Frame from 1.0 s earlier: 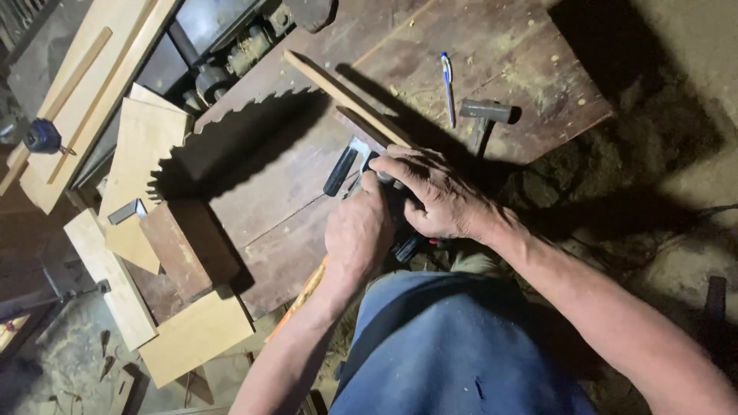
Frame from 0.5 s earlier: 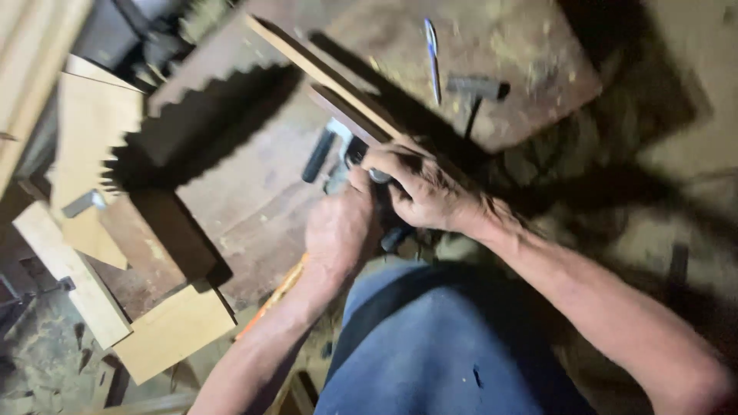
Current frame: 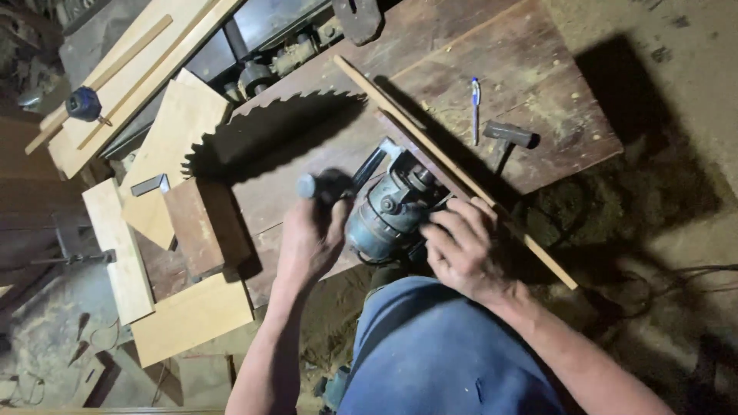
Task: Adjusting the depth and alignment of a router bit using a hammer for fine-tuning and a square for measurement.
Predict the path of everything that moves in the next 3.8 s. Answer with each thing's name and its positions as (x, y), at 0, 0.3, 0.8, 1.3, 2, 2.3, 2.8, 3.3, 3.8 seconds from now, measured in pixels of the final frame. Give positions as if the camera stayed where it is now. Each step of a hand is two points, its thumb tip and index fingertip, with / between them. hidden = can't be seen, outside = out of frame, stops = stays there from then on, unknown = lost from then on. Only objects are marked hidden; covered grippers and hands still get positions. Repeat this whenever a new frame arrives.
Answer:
claw hammer with orange handle: (319, 202) (323, 265) (319, 273) (318, 266) (334, 237) (350, 242) (336, 237) (331, 241) (287, 189)
left hand: (339, 205)/(340, 201) (331, 260)/(325, 258) (327, 272)/(318, 258) (329, 262)/(320, 249) (347, 242)/(336, 224) (358, 246)/(353, 243) (344, 244)/(343, 245) (336, 241)/(331, 233) (332, 159)/(329, 148)
right hand: (429, 232)/(425, 223) (378, 228)/(383, 224) (399, 236)/(403, 245) (401, 235)/(405, 244) (393, 230)/(387, 228) (395, 231)/(395, 231) (399, 231)/(400, 234) (409, 245)/(410, 240) (447, 256)/(450, 251)

